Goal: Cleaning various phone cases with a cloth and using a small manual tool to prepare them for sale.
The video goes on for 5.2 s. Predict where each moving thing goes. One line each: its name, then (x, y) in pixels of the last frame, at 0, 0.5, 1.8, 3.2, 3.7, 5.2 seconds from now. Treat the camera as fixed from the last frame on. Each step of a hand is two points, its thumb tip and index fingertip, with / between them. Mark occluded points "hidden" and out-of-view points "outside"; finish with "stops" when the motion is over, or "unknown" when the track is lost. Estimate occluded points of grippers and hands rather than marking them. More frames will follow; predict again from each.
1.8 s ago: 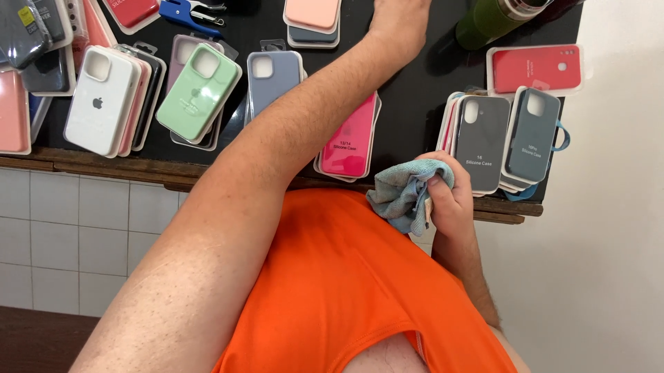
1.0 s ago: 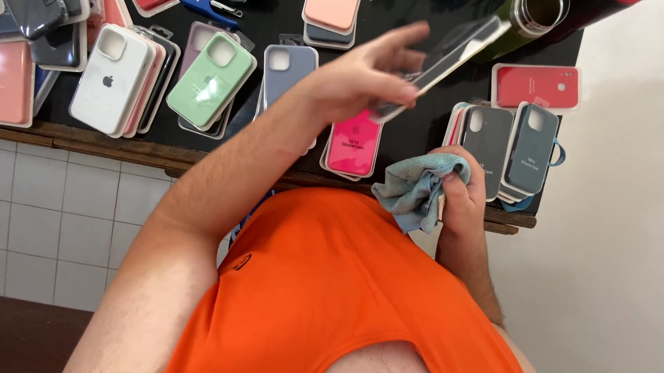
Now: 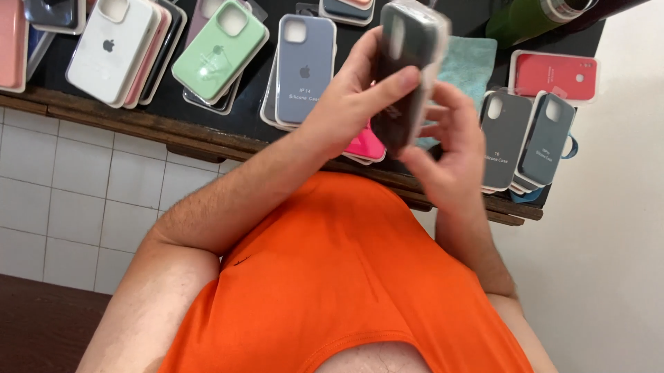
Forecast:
packaged black iPhone 13 case: (409, 77) (413, 97) (108, 22) (111, 120) (134, 125) (152, 133)
blue plier stapler: hidden hidden outside (189, 136) (203, 144) (228, 155)
left hand: (409, 74)/(411, 41) (362, 107)/(396, 94) (89, 35)/(84, 13) (124, 117)/(149, 109) (160, 110)/(149, 108) (190, 110)/(160, 89)
right hand: (412, 137)/(432, 91) (409, 139)/(408, 104) outside (208, 179)/(222, 153) (252, 157)/(221, 141) (269, 140)/(268, 140)

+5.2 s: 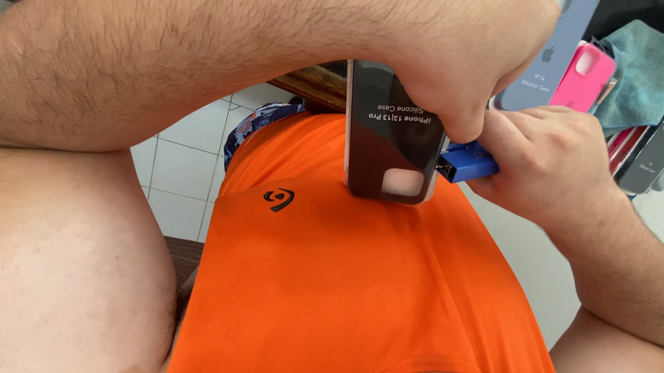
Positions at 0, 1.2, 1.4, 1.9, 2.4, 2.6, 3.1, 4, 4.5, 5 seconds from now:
packaged black iPhone 13 case: (392, 126) (396, 126) (398, 128) (395, 116) (413, 106) (420, 105) (405, 68) (408, 100) (404, 100) (400, 100)
blue plier stapler: (467, 163) (470, 151) (470, 154) (497, 149) (498, 140) (503, 140) (549, 139) (501, 128) (488, 125) (479, 124)
left hand: (458, 109)/(445, 82) (478, 79)/(488, 87) (500, 78)/(498, 83) (479, 67)/(454, 53) (473, 90)/(477, 67) (434, 106)/(470, 40) (443, 27)/(443, 6) (473, 80)/(464, 62) (468, 76)/(455, 63) (463, 78)/(447, 65)
right hand: (490, 143)/(502, 147) (472, 130)/(488, 131) (480, 127)/(483, 128) (452, 139)/(471, 137) (439, 152)/(444, 146) (444, 148)/(451, 146) (492, 144)/(487, 132) (473, 112)/(486, 106) (464, 108)/(482, 104) (459, 102)/(478, 99)

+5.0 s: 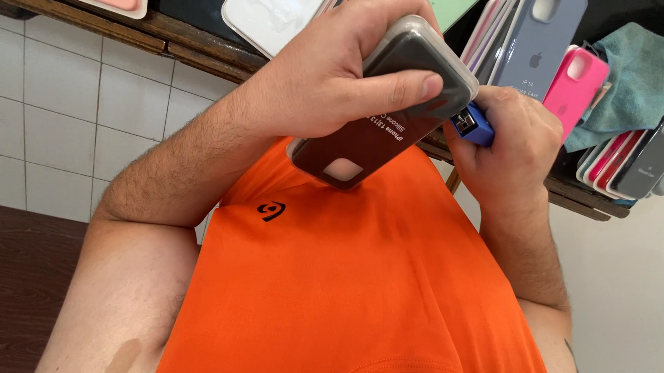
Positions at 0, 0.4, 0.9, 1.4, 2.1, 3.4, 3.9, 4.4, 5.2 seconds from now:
packaged black iPhone 13 case: (383, 104) (384, 107) (385, 110) (387, 108) (376, 102) hidden (435, 20) (435, 20) hidden
blue plier stapler: (472, 124) (471, 127) (474, 129) (468, 121) (477, 119) (522, 119) (487, 125) (461, 135) (439, 162)
left hand: (441, 81)/(428, 68) (444, 87)/(432, 73) (440, 87)/(426, 72) (438, 82)/(423, 67) (417, 65)/(403, 57) unknown
right hand: (451, 102)/(470, 100) (452, 107)/(467, 103) (445, 108)/(468, 104) (446, 101)/(466, 100) (450, 109)/(465, 99) (531, 121)/(499, 98) (491, 139)/(471, 102) (445, 154)/(440, 116) (408, 204)/(422, 179)

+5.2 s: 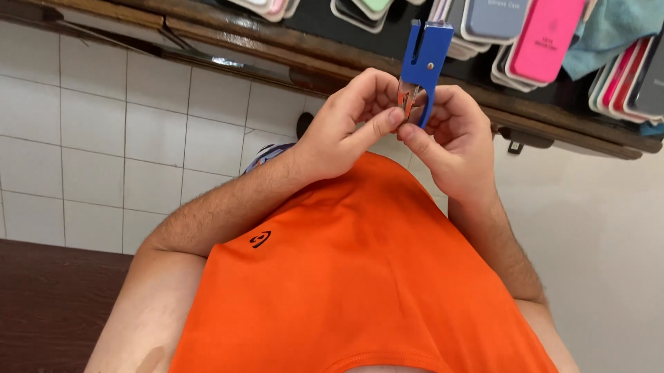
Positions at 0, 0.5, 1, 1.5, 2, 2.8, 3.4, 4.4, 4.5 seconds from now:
blue plier stapler: (422, 68) (413, 176) (401, 226) (358, 223) (347, 230) (373, 253) (164, 176) (54, 143) (52, 141)
thin metal stapler spring rod: hidden hidden hidden (399, 242) (431, 291) (412, 244) (389, 147) (263, 149) (278, 141)
left hand: (401, 111)/(406, 103) (405, 205)/(411, 195) (402, 245)/(406, 224) (352, 239)/(363, 216) (327, 226)/(366, 216) (374, 269)/(374, 252) (160, 193)/(174, 173) (77, 149)/(74, 145) (76, 140)/(70, 143)
right hand: (402, 127)/(412, 101) (412, 211)/(413, 204) (414, 248)/(414, 245) (421, 267)/(421, 271) (460, 314)/(465, 309) (403, 224)/(374, 233) (365, 126)/(353, 140) (259, 100)/(274, 106) (281, 80)/(286, 88)

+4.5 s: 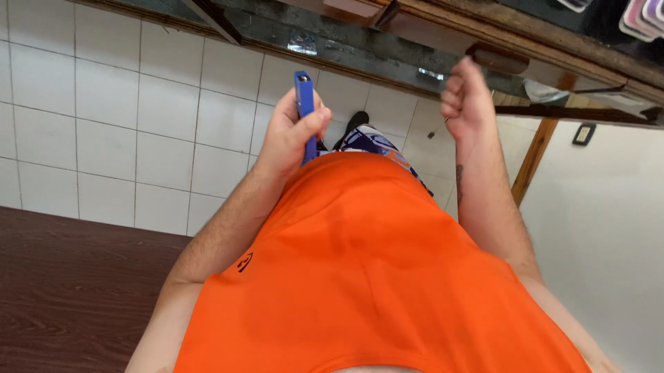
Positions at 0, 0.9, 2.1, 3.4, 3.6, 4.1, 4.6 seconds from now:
blue plier stapler: (305, 114) (253, 43) (216, 76) (207, 138) stops
thin metal stapler spring rod: (441, 124) (447, 179) (408, 113) hidden hidden hidden hidden
wooden drawer with glue gun: (496, 57) (455, 106) (488, 73) (479, 66) stops
wooden drawer with papers and green cloth: (311, 5) hidden (255, 24) (260, 81) (253, 83) (252, 81) (246, 80)
bright green cloth: hidden hidden outside (310, 47) (352, 35) (267, 55) (320, 32)
left hand: (329, 113)/(315, 117) (271, 30)/(262, 31) (238, 77)/(234, 71) (217, 150)/(228, 146) (216, 151)/(224, 147) (215, 153)/(223, 146) (219, 151)/(230, 143)
right hand: (464, 64)/(458, 73) (475, 131)/(473, 157) (447, 47)/(435, 55) (348, 72)/(344, 57) (374, 73)/(385, 64) (269, 69)/(286, 21) (333, 45)/(321, 8)

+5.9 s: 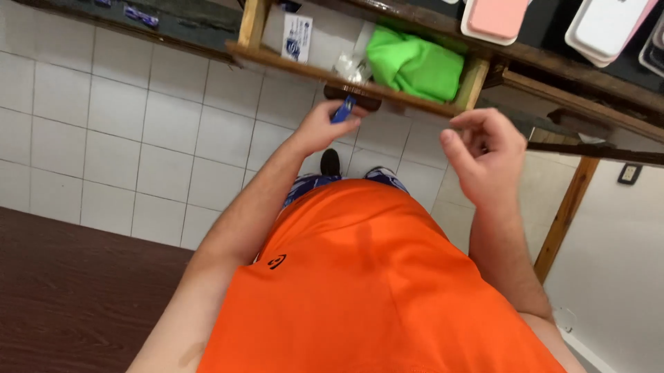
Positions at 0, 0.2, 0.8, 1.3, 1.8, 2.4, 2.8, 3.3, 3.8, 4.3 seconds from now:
blue plier stapler: (343, 109) (359, 88) (345, 171) (205, 109) outside outside outside (89, 53) (77, 108) (55, 131)
thin metal stapler spring rod: hidden hidden (378, 179) (251, 108) (181, 51) (167, 53) (169, 62) (158, 75) (121, 69) hidden
wooden drawer with papers and green cloth: (358, 62) (371, 55) (380, 50) stops
wooden drawer with screen protectors: hidden outside outside outside outside outside outside outside (97, 14) (93, 37)
left hand: (363, 122)/(364, 111) (383, 101)/(374, 91) (368, 188)/(353, 183) (233, 105)/(220, 105) outside outside outside (109, 44)/(118, 37) (98, 108)/(107, 93) (66, 138)/(97, 123)
right hand: (445, 132)/(454, 120) (421, 145)/(428, 137) (403, 149)/(392, 156) (253, 90)/(254, 104) (183, 44)/(183, 56) (167, 47)/(165, 57) (168, 56)/(166, 66) (154, 63)/(153, 78) (123, 77)/(129, 76) (149, 103)/(159, 103)

